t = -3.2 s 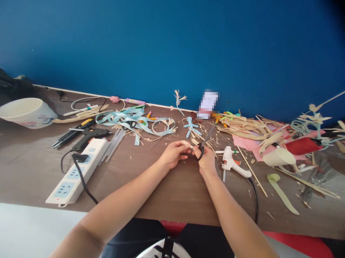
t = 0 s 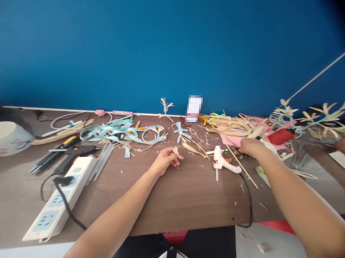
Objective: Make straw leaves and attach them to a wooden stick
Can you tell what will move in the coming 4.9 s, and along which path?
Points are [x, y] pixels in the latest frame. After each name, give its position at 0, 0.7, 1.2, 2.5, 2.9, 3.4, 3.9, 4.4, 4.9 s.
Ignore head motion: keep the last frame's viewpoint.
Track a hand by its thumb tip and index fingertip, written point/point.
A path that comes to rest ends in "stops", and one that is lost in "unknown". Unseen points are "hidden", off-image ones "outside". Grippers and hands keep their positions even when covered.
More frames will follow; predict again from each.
small pale straw leaf: [177, 152] [179, 147] [177, 146] [178, 152] [173, 146] [180, 153] [181, 156] [182, 157] [185, 154]
thin wooden stick: [243, 167] [243, 167] [243, 167] [179, 140] [180, 140] [178, 142] [178, 145] [177, 145] [183, 143]
right hand: [233, 149]/[243, 151] [236, 141]/[235, 143] [251, 153]/[248, 153] [183, 148]/[183, 156] [183, 149]/[184, 157] [182, 150]/[182, 159] [183, 152]/[184, 163] [183, 153]/[186, 164] [190, 151]/[191, 160]

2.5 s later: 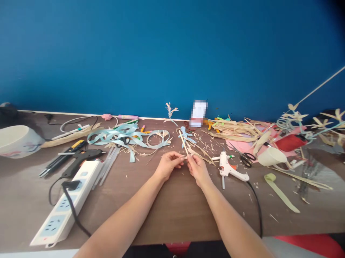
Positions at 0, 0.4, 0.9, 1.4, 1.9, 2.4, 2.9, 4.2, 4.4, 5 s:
small pale straw leaf: [183, 158] [178, 152] [185, 159] [187, 163] [188, 163] [190, 161] [187, 155] [186, 163] stops
thin wooden stick: [184, 146] [185, 146] [183, 148] [183, 152] [183, 151] [189, 149] [183, 148] [183, 156] [183, 154] [185, 153]
left hand: [185, 158]/[183, 158] [183, 155]/[182, 155] [188, 158]/[185, 162] [189, 161]/[187, 166] [188, 162]/[185, 167] [187, 161]/[184, 165] [184, 157]/[182, 161] [187, 162]/[184, 166] stops
right hand: [189, 154]/[189, 162] [189, 156]/[189, 163] [188, 157]/[187, 165] [189, 159]/[190, 170] [189, 159]/[192, 171] [195, 157]/[197, 167] [188, 159]/[185, 165] [188, 160]/[190, 174] [188, 160]/[191, 173] [190, 160]/[193, 172]

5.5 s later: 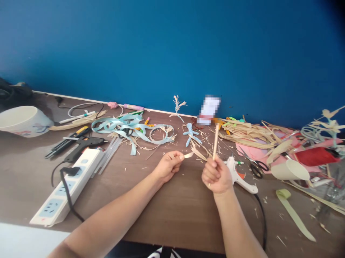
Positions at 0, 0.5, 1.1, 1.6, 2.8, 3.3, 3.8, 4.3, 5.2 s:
small pale straw leaf: [188, 155] [193, 161] [184, 155] [186, 156] [192, 165] [193, 161] [190, 156] [187, 164] [187, 152]
thin wooden stick: [215, 147] [207, 148] [204, 146] [201, 149] hidden [201, 149] [184, 150] [185, 155] [188, 147]
left hand: [186, 157]/[183, 161] [190, 162]/[189, 162] [186, 160]/[187, 158] [189, 162]/[189, 162] [192, 167]/[189, 168] [190, 164]/[187, 165] [188, 159]/[186, 163] [189, 164]/[189, 166] [185, 157]/[184, 158]
right hand: [210, 156]/[210, 167] [197, 159]/[198, 161] [205, 154]/[202, 156] [194, 158]/[194, 155] unknown

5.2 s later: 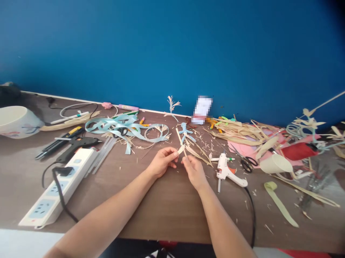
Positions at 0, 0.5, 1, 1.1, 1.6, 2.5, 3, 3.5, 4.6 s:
small pale straw leaf: [181, 149] [187, 156] [181, 157] [181, 157] [171, 144] [176, 149] [180, 152] [177, 151] [181, 154]
thin wooden stick: [182, 145] [178, 149] [170, 153] [169, 152] [166, 156] [188, 167] stops
left hand: [179, 154]/[178, 155] [183, 161]/[184, 154] [184, 160]/[181, 161] [183, 160]/[179, 161] [172, 145]/[169, 149] [178, 152]/[177, 150] [181, 155]/[181, 156] [177, 152]/[178, 152] [183, 157]/[183, 157]
right hand: [184, 158]/[184, 166] [184, 159]/[183, 169] [181, 162]/[181, 169] [180, 163]/[181, 169] [175, 165]/[177, 171] [230, 152]/[227, 151] [204, 152]/[201, 151] [179, 156]/[181, 155] [183, 157]/[183, 155]

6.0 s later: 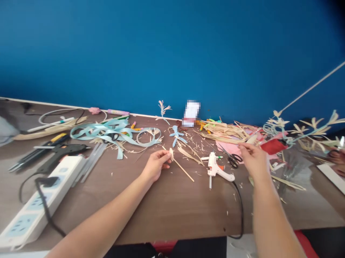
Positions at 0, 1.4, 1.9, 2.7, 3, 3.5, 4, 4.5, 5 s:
black-handled scissors: [231, 157] [182, 155] [181, 156] [179, 157] [180, 157] [185, 163] [182, 169] stops
left hand: [172, 154]/[171, 156] [169, 152]/[168, 154] [171, 154]/[170, 156] [171, 153]/[169, 156] [171, 154]/[169, 156] [166, 150]/[165, 152] [168, 152]/[167, 153] stops

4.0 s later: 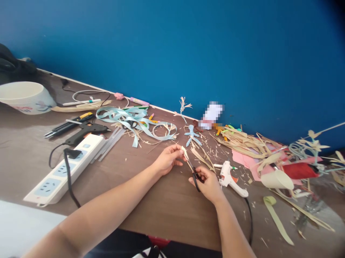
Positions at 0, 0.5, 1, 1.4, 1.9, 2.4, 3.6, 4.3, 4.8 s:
black-handled scissors: [193, 171] [193, 172] [193, 172] [196, 171] [207, 164] [197, 171] [212, 164] [208, 168] [209, 167]
small pale straw leaf: [185, 152] [185, 153] [184, 154] [185, 154] [190, 174] [188, 159] [190, 170] [192, 169] [191, 165]
left hand: [185, 151]/[182, 152] [185, 152]/[183, 152] [185, 151]/[182, 152] [185, 151]/[183, 153] [195, 172]/[192, 173] [189, 156]/[186, 158] [194, 165]/[191, 166] [194, 171]/[191, 172] [194, 166]/[191, 165]
right hand: [191, 179]/[193, 175] [189, 180]/[196, 180] [189, 179]/[197, 181] [191, 176]/[197, 178] [193, 171]/[197, 166] [189, 176]/[192, 170] [197, 168]/[199, 165] stops

